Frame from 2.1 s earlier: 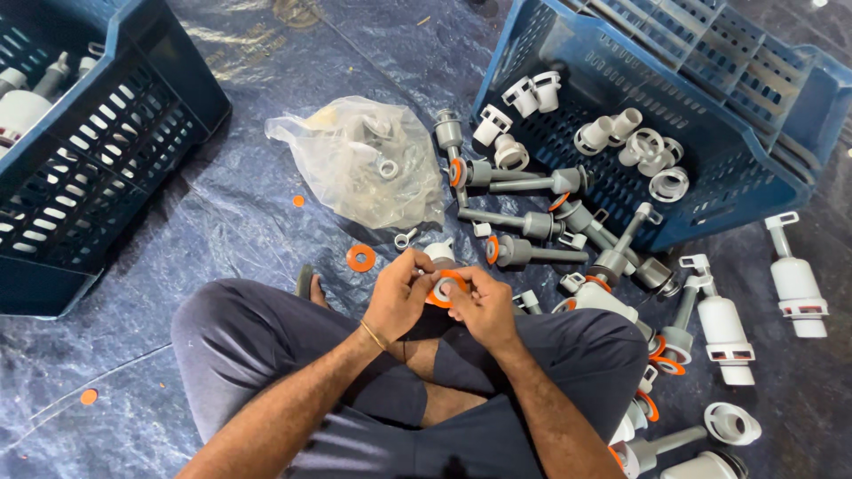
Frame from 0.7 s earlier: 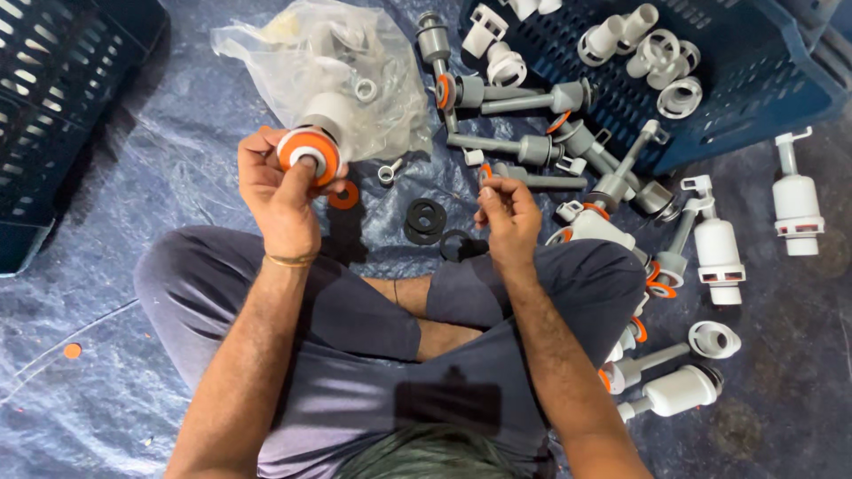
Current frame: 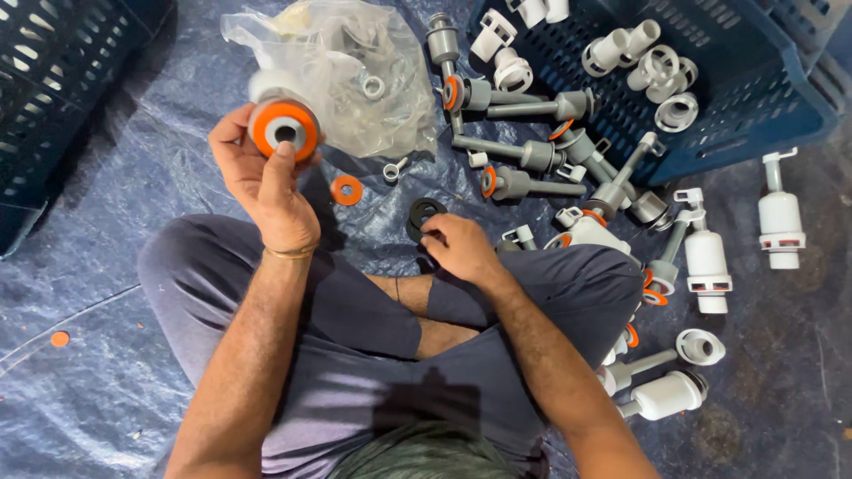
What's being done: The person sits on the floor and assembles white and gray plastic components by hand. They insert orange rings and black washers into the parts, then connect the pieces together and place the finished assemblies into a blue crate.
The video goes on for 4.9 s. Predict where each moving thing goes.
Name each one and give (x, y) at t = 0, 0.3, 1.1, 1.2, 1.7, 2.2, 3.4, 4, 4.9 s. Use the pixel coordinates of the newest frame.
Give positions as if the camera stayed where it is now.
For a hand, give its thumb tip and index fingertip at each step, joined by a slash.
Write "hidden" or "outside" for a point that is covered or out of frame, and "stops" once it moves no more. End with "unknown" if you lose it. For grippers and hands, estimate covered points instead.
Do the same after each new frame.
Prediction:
white valve body with gray stem and orange seal: (278, 109) (273, 116) (341, 92) (346, 101) (384, 148) (381, 112) (457, 132) (446, 156) (388, 191)
white slotted outlet base: (513, 71) (513, 71) (515, 38) (509, 30) (428, 203) (428, 201) (456, 239) (450, 234) (444, 229)
left hand: (284, 141)/(248, 112) (289, 144)/(245, 116) (394, 166)/(381, 125) (394, 165)/(381, 125) (423, 194)/(417, 154) (424, 198)/(420, 170) (450, 241)/(474, 209) (431, 223)/(416, 180) (403, 182)/(378, 160)
right hand: (426, 241)/(427, 230) (425, 243)/(427, 229) (509, 37)/(510, 28) (507, 49)/(512, 38) (450, 187)/(455, 167) (444, 191)/(443, 171) (456, 225)/(435, 191) (435, 219)/(469, 152) (414, 245)/(414, 217)

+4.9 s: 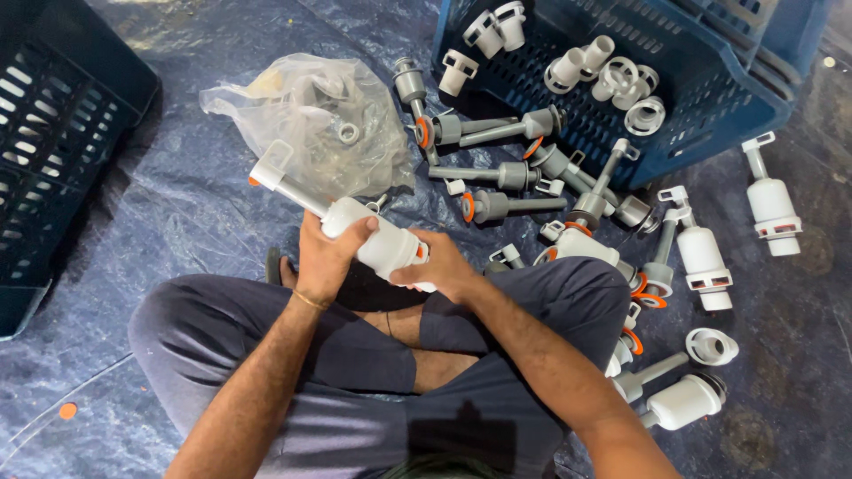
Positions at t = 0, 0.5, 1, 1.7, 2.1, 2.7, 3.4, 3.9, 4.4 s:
white valve body with gray stem and orange seal: (359, 232) (360, 231) (360, 232) (376, 259) (374, 262) (368, 255) (364, 229) (367, 218) (305, 188)
white slotted outlet base: (415, 262) (407, 276) (399, 291) (399, 313) (400, 327) hidden hidden hidden (289, 119)
left hand: (370, 222)/(346, 204) (379, 215)/(359, 195) (380, 226)/(371, 198) (381, 278)/(395, 228) (376, 268)/(389, 229) (388, 262)/(379, 221) (395, 233)/(368, 204) (389, 224)/(361, 184) (346, 210)/(302, 185)
right hand: (392, 281)/(392, 253) (369, 292)/(373, 245) (369, 298)/(366, 268) (390, 328)/(364, 290) (403, 337)/(368, 312) (386, 325)/(369, 293) (368, 267)/(388, 223) (376, 284)/(377, 239) (429, 208)/(424, 205)

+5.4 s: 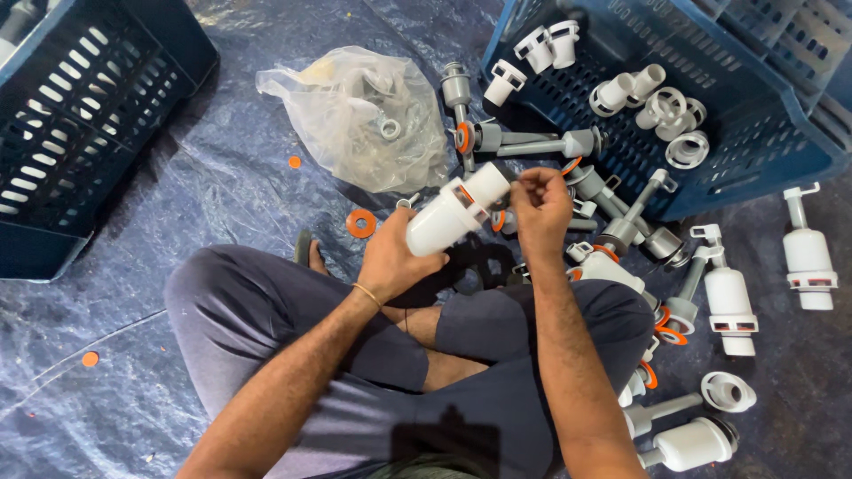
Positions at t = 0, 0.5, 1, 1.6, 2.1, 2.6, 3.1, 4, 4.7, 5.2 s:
white valve body with gray stem and orange seal: (439, 225) (440, 231) (444, 238) (448, 234) (454, 247) (462, 275) hidden hidden hidden hidden
white slotted outlet base: (481, 190) (483, 193) (496, 208) (490, 205) (498, 221) (503, 226) hidden hidden hidden hidden
white valve body with gray stem and orange seal: (610, 271) (610, 271) (610, 271) (610, 271) (610, 271) (610, 271) (610, 271) (610, 271) (615, 276) (469, 212)
black rubber washer: (516, 189) hidden hidden (508, 182) (480, 198) (455, 212) (433, 225) stops
left hand: (444, 258)/(420, 220) (452, 268)/(436, 217) (458, 272)/(437, 223) (452, 267)/(432, 225) (457, 280)/(440, 235) (461, 309)/(476, 284) (211, 140)/(212, 118) (367, 197)/(358, 191) (387, 207)/(383, 199) (445, 231)/(435, 180)
right hand: (514, 185)/(522, 178) (458, 215)/(459, 195) (500, 205)/(484, 195) (521, 197)/(528, 190) (510, 204)/(509, 193) (516, 214)/(498, 211) (480, 196)/(479, 194) (506, 204)/(513, 186) (549, 224)/(551, 218) (607, 184)/(608, 179)

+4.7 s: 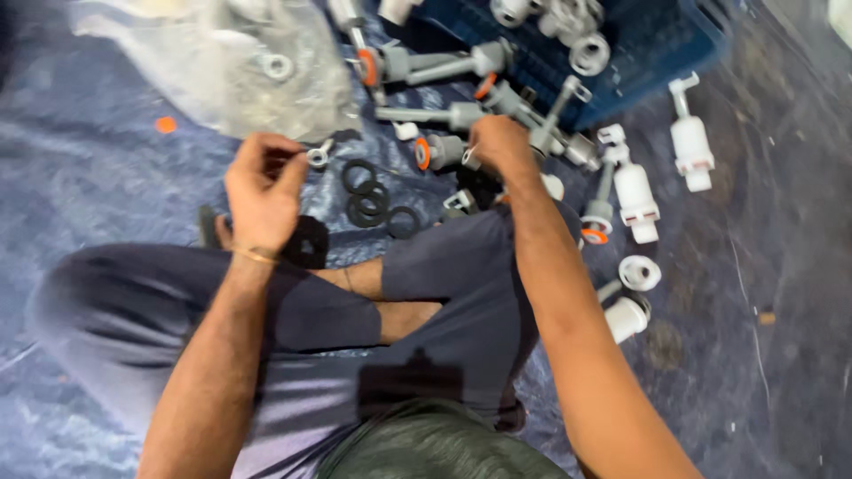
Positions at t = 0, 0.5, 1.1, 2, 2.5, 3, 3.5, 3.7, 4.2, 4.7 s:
white valve body with gray stem and orange seal: (543, 186) (398, 145) (313, 106) (265, 82) (287, 94) (283, 105) (312, 89) (310, 74) (315, 99) (306, 92)
white slotted outlet base: (397, 9) (397, 9) (397, 9) (397, 9) (386, 3) (356, 129) (376, 159) (374, 164) (382, 163) (377, 170)
left hand: (304, 155)/(297, 147) (375, 171)/(352, 115) (315, 131)/(286, 129) (285, 101)/(272, 90) (313, 104)/(305, 89) (302, 111)/(321, 96) (351, 152)/(351, 124) (358, 148)/(361, 125) (364, 151)/(362, 129) (363, 157)/(360, 135)
right hand: (475, 147)/(476, 140) (528, 94)/(527, 89) (418, 67)/(424, 47) (388, 17)/outside (356, 17)/outside (359, 156)/(353, 136) (397, 142)/(386, 125) (386, 148)/(382, 127) (394, 139)/(383, 122) (383, 145)/(380, 133)

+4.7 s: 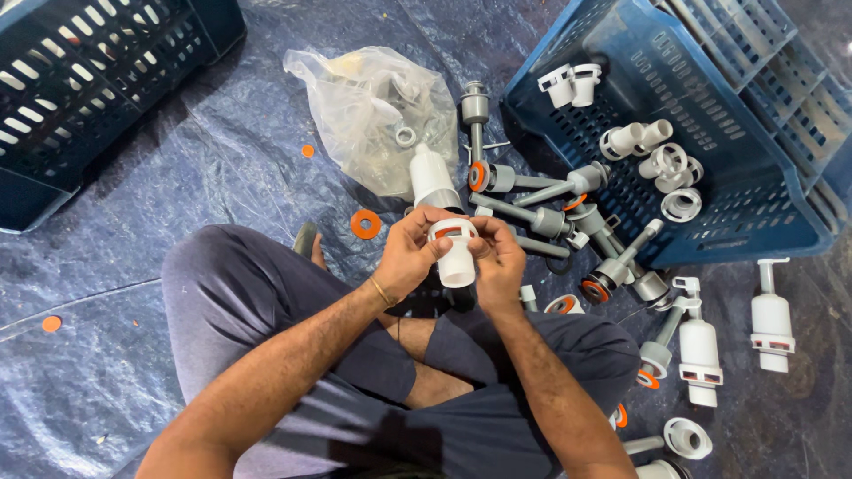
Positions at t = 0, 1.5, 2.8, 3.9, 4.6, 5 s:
white valve body with gray stem and orange seal: (431, 178) (433, 191) (454, 242) (413, 232) (423, 274) (427, 289)
white slotted outlet base: (454, 251) (451, 260) hidden (452, 265) (431, 330) (429, 358)
left hand: (452, 241)/(456, 221) (448, 241)/(453, 228) (459, 281)/(441, 189) (421, 213)/(410, 199) (426, 275)/(444, 239) (429, 302)/(458, 264)
right hand: (473, 236)/(472, 224) (463, 240)/(465, 231) (449, 269)/(477, 219) (420, 283)/(431, 243) (427, 347)/(399, 306) (445, 364)/(396, 332)

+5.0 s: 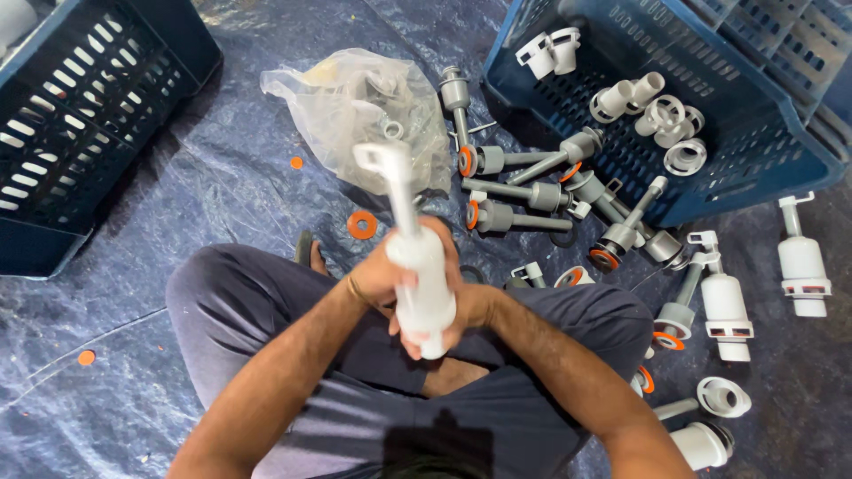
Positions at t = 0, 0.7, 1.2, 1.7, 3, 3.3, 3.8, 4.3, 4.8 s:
white valve body with gray stem and orange seal: (419, 273) (415, 260) (412, 249) (407, 228) (423, 202) (449, 212) (463, 232) (338, 89) hidden
white slotted outlet base: (430, 339) (423, 314) (438, 302) (432, 285) (461, 163) (495, 184) (505, 202) (291, 38) hidden
left hand: (419, 284)/(445, 244) (419, 267)/(435, 227) (422, 250)/(423, 212) (433, 230)/(414, 201) (440, 234)/(408, 194) (458, 244)/(437, 201) (476, 255)/(457, 218) (313, 144)/(331, 104) (352, 159)/(351, 147)
right hand: (448, 344)/(398, 319) (418, 326)/(399, 265) (425, 315)/(409, 284) (408, 294)/(405, 262) (475, 197)/(474, 193) (524, 186)/(530, 171) (510, 194)/(505, 183) (515, 181)/(483, 182) (473, 200)/(474, 197)

